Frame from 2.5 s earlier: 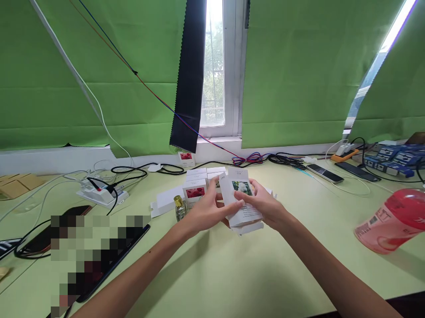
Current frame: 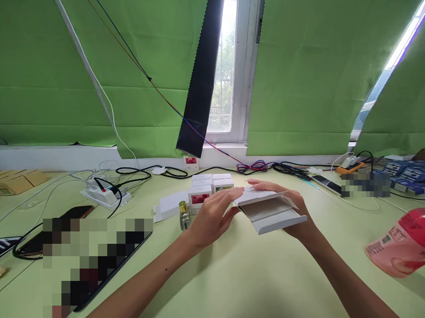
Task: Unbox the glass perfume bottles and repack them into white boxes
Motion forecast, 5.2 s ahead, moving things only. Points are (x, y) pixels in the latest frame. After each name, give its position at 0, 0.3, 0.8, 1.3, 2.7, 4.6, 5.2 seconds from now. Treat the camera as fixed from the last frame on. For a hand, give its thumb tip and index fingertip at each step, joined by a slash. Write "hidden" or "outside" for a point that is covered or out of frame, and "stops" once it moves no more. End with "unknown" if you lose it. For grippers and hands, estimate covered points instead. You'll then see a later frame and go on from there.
white box with dark green flower picture: (267, 208) (268, 210) (269, 209) (269, 180) (264, 185) (265, 204) (258, 194)
white cardboard insert: hidden hidden hidden hidden (242, 203) hidden (179, 198)
left hand: (234, 207)/(248, 194) (232, 207)/(246, 195) (232, 206)/(243, 192) (240, 194)/(234, 179) (242, 200)/(241, 185) unknown
right hand: (261, 203)/(253, 189) (263, 204)/(253, 191) (264, 204)/(254, 192) (258, 191)/(260, 184) (261, 181)/(258, 177) (265, 197)/(267, 196) (239, 188)/(237, 180)

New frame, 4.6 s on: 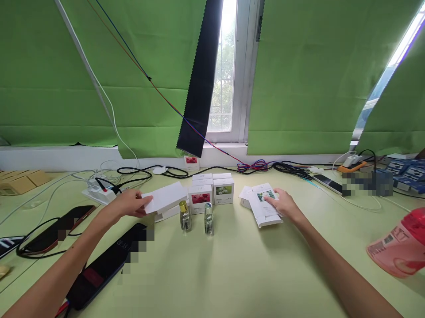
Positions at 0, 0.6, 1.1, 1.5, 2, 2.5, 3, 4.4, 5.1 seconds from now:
white box with dark green flower picture: (265, 204) (258, 194) stops
white box with light green flower picture: (224, 192) (224, 192) (221, 190) (223, 193) (240, 220) (233, 234) (213, 260) (199, 269) (194, 273)
white cardboard insert: hidden (180, 198) (170, 201) stops
right hand: (265, 197)/(267, 195) (239, 187)/(237, 179) (223, 194)/(225, 182) (227, 197)/(225, 188) (243, 219)/(242, 213) (249, 232)/(249, 224) (231, 240)/(225, 230) (234, 249)/(224, 237) (205, 294)/(196, 255)

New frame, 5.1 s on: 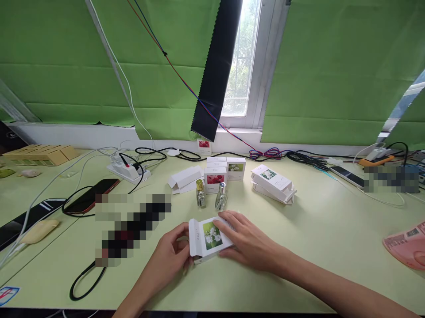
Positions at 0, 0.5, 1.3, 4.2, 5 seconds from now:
white box with light green flower picture: (214, 237) (223, 240) (260, 223) (271, 184) (272, 177)
greenish glass perfume bottle: hidden hidden (202, 237) (199, 213) (199, 213)
white cardboard insert: hidden hidden (207, 227) (182, 173) (188, 176)
left hand: (202, 241)/(205, 236) (213, 250)/(213, 249) (190, 228)/(184, 232) (183, 170)/(172, 176) (194, 173)/(195, 169)
right hand: (219, 257)/(212, 225) (225, 269)/(216, 220) (262, 251)/(254, 208) (257, 178)/(262, 171) (250, 175)/(251, 174)

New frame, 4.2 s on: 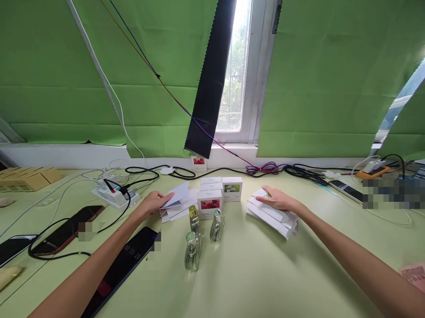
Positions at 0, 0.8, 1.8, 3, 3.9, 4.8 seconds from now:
white box with light green flower picture: (272, 204) (272, 199) (276, 196) stops
white box with red flower picture: (210, 204) (210, 204) (211, 204) (244, 284) (260, 291) (264, 283)
clear perfume bottle with silver cap: (217, 226) (217, 226) (221, 227) (242, 208) stops
left hand: (177, 194)/(165, 200) (188, 196)/(190, 190) (211, 205)/(210, 202) (237, 269)/(225, 268) (235, 282)/(234, 288) (250, 303)/(253, 295)
right hand: (256, 198)/(261, 189) (249, 198)/(250, 197) (215, 236)/(220, 223) outside/(234, 257) (278, 269)/(272, 261) (276, 292)/(264, 253)

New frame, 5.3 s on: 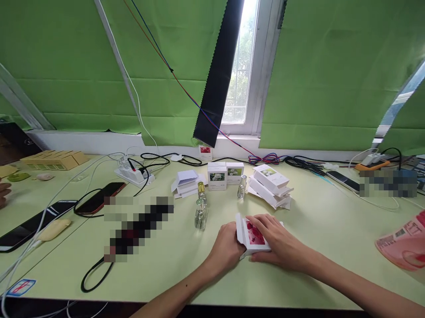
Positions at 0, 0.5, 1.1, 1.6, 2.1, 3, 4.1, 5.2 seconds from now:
white box with red flower picture: (256, 235) (271, 232) (267, 223) (276, 197) (276, 162) (267, 171) stops
white box with dark green flower picture: (217, 178) (217, 178) (217, 178) (217, 178) (217, 178) (217, 178) (217, 177) (249, 236)
pink perfume bottle with gold cap: hidden (241, 227) (220, 210) (219, 210) (219, 210) (219, 210) (226, 208) (256, 196)
white cardboard insert: hidden hidden hidden (251, 187) (215, 182) (189, 178) (187, 171) (187, 171)
left hand: (248, 244)/(253, 244) (233, 221)/(227, 224) (220, 199)/(222, 200) (247, 179)/(247, 187) unknown
right hand: (252, 261)/(245, 221) (270, 250)/(263, 217) (266, 244)/(262, 207) (264, 213)/(272, 173) (265, 168)/(278, 155) (239, 174)/(236, 163) (222, 214)/(220, 202) (251, 265)/(241, 217)

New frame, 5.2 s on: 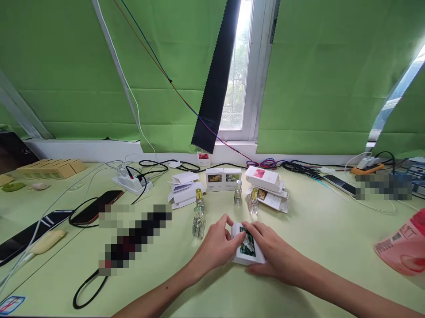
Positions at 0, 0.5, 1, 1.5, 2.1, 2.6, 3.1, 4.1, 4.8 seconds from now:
white box with dark green flower picture: (247, 245) (249, 243) (251, 241) (252, 243) (254, 243) (267, 244) (264, 237) (276, 160) (264, 181)
clear perfume bottle with silver cap: hidden hidden hidden hidden hidden (232, 237) (218, 213) stops
left hand: (244, 233)/(234, 230) (240, 233)/(240, 241) (241, 249)/(246, 247) (234, 253)/(240, 261) (240, 248)/(242, 253) (226, 227)/(220, 232) (217, 204)/(219, 205) (183, 177)/(173, 182) unknown
right hand: (250, 275)/(239, 225) (255, 271)/(244, 227) (257, 267)/(246, 226) (261, 270)/(247, 230) (264, 273)/(251, 230) (282, 274)/(264, 232) (270, 262)/(263, 226) (266, 169)/(280, 151) (258, 181)/(262, 177)

